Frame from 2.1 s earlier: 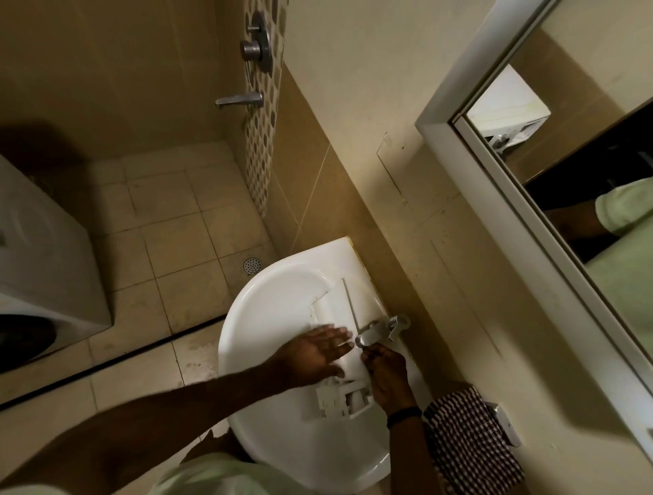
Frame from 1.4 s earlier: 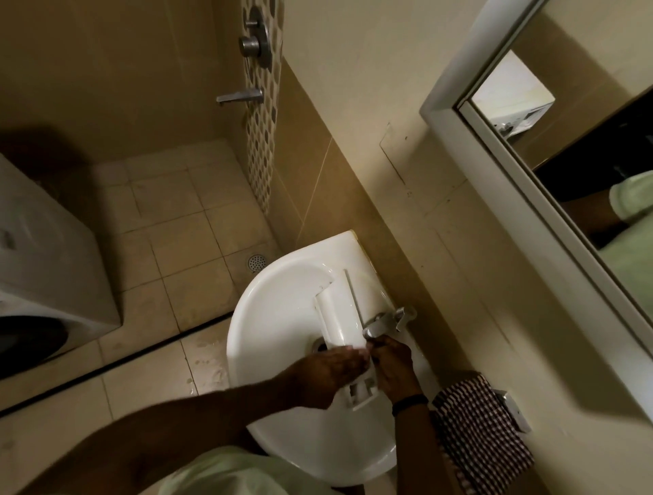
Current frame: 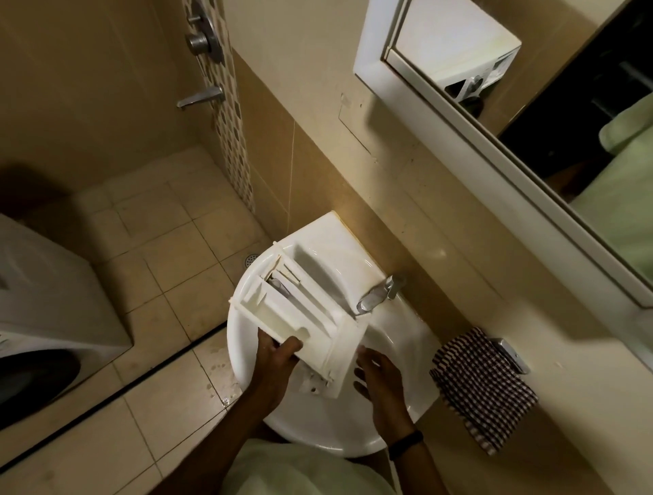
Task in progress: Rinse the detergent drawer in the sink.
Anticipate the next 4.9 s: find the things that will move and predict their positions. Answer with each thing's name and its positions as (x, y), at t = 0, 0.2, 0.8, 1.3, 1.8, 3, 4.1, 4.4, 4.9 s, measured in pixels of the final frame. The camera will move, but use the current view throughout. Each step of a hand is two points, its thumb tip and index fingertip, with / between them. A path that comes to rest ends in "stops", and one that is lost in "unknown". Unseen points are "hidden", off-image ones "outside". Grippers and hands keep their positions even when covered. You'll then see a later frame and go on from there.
white plastic detergent drawer: (300, 317) (302, 316) (312, 316) (325, 305) (327, 306) (321, 296) (320, 312) (317, 322) (306, 304)
left hand: (304, 344)/(290, 319) (306, 345)/(294, 317) (325, 345)/(305, 319) (338, 337)/(317, 312) (333, 339)/(319, 310) (326, 327)/(307, 310) (319, 343)/(312, 323) (306, 344)/(301, 318) (302, 321)/(276, 291)
right hand: (359, 348)/(357, 348) (353, 333)/(334, 332) (352, 318)/(350, 334) (375, 357)/(368, 318) (365, 329)/(361, 299) (357, 356)/(337, 332) (375, 352)/(360, 325) (378, 315)/(373, 321) (358, 343)/(355, 328)

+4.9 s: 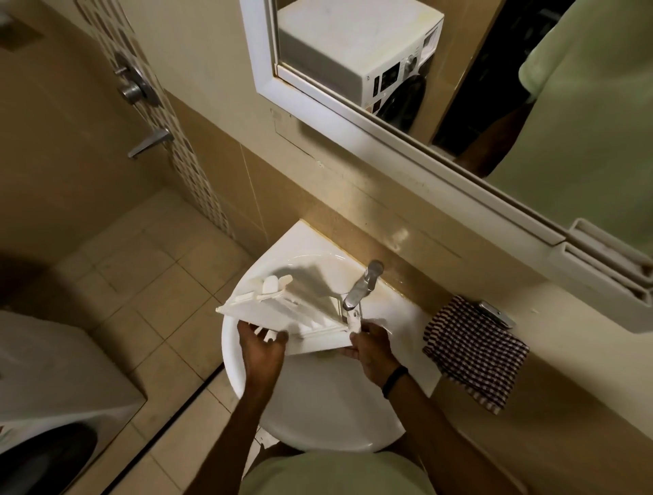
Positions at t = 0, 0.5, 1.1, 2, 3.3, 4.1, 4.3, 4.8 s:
white plastic detergent drawer: (293, 316) (293, 296) (286, 302) (288, 309) (291, 300) (312, 293) (308, 292) (306, 294)
left hand: (291, 334)/(260, 312) (341, 316)/(294, 305) (324, 317)/(293, 304) (321, 330)/(307, 316) (304, 300)/(272, 300) (309, 311)/(301, 298) stops
right hand: (353, 340)/(347, 327) (343, 333)/(344, 323) (338, 307)/(337, 308) (343, 312)/(343, 320) (346, 323)/(341, 339) (363, 345)/(352, 312) (361, 347)/(343, 321) (370, 340)/(353, 316)

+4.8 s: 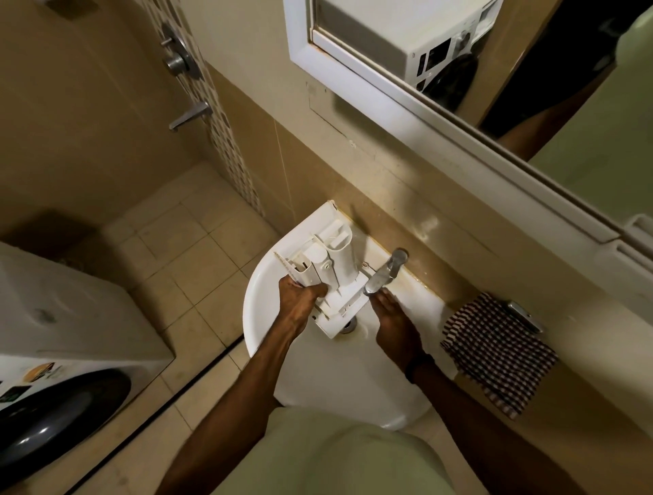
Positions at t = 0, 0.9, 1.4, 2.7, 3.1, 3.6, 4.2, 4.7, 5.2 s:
white plastic detergent drawer: (326, 276) (304, 306) (294, 306) (343, 283) (342, 284) (343, 285) (338, 289) (336, 304) (332, 298)
left hand: (328, 291)/(319, 275) (324, 320)/(311, 310) (322, 316)/(308, 312) (367, 308)/(344, 292) (369, 307)/(343, 294) (362, 314)/(342, 291) (349, 320)/(337, 303) (343, 337)/(334, 319) (331, 321)/(324, 304)
right hand: (387, 328)/(372, 302) (363, 321)/(369, 301) (337, 303)/(348, 284) (368, 298)/(368, 299) (367, 298)/(372, 303) (370, 303)/(367, 302) (359, 297)/(365, 304) (370, 301)/(372, 298) (367, 299)/(364, 303)

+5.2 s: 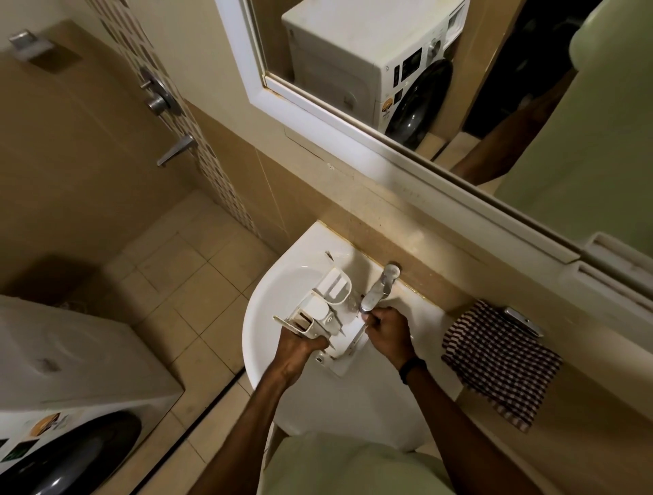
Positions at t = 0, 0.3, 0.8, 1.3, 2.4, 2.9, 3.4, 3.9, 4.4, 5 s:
white plastic detergent drawer: (329, 319) (322, 322) (314, 334) (310, 328) (287, 337) (305, 348) (345, 341) (339, 315) (322, 361) (308, 364)
left hand: (329, 344)/(321, 328) (336, 339)/(310, 318) (321, 355)/(306, 325) (321, 341)/(295, 315) (281, 336)/(280, 313) (268, 331)/(300, 327) (297, 335)/(314, 386) (318, 289)/(326, 299) (308, 304)/(316, 327) (338, 315)/(328, 317)
right hand: (365, 317)/(363, 320) (365, 314)/(367, 323) (379, 333)/(377, 334) (366, 331)/(365, 340) (348, 340)/(338, 352) (348, 367)/(344, 361) (373, 360)/(368, 358) (356, 342)/(355, 334) (363, 335)/(352, 330) (364, 338)/(355, 337)

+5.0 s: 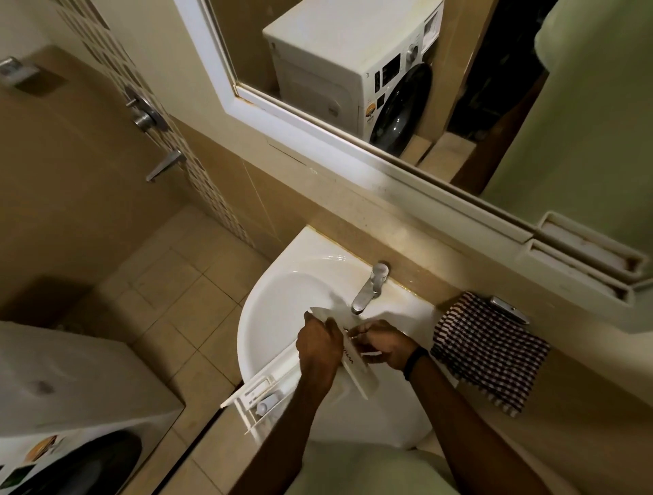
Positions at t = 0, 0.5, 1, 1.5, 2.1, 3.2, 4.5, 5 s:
white plastic detergent drawer: (303, 367) (323, 345) (319, 342) (313, 331) (314, 331) (315, 337) (301, 346) (302, 354)
left hand: (330, 317)/(320, 319) (338, 286)/(345, 308) (334, 283)/(337, 313) (333, 276)/(336, 307) (335, 277)/(339, 307) (340, 280)/(341, 312) (339, 289)/(342, 314) (321, 308)/(323, 298)
right hand: (358, 337)/(348, 337) (372, 309)/(366, 310) (372, 333)/(367, 308) (367, 324)/(362, 305) (364, 320)/(358, 303) (355, 317)/(347, 299) (360, 356)/(356, 342) (375, 340)/(360, 350)

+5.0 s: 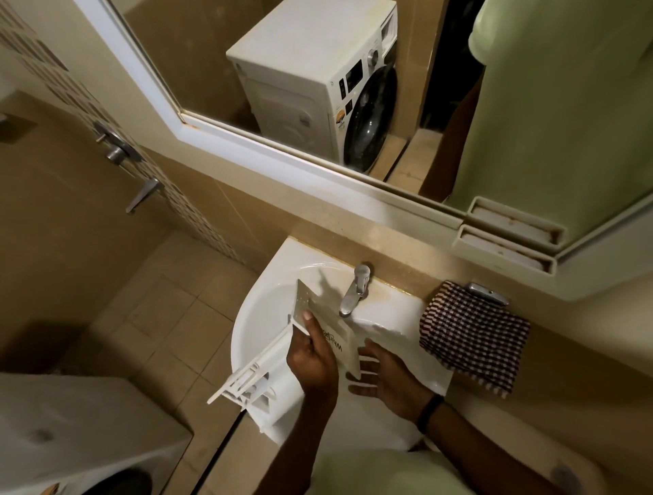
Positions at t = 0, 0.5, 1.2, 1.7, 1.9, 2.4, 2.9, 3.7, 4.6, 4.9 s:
white plastic detergent drawer: (291, 365) (323, 345) (319, 377) (301, 346) (321, 365) (303, 348) (281, 367) (286, 369) (287, 381) (280, 371)
left hand: (304, 317)/(307, 306) (290, 372)/(311, 371) (306, 321)/(305, 335) (270, 307)/(289, 342) (285, 315)/(313, 341) (258, 310)/(276, 348) (232, 340)/(262, 352) (233, 335)/(261, 346) (236, 344)/(259, 360) (225, 340)/(251, 355)
right hand: (365, 341)/(352, 353) (374, 304)/(358, 313) (312, 298)/(314, 300) (311, 374)/(311, 330) (316, 331)/(324, 294) (298, 420)/(292, 373) (342, 296)/(362, 270) (353, 299)/(358, 273) (339, 295)/(363, 267) (342, 315)/(339, 314)

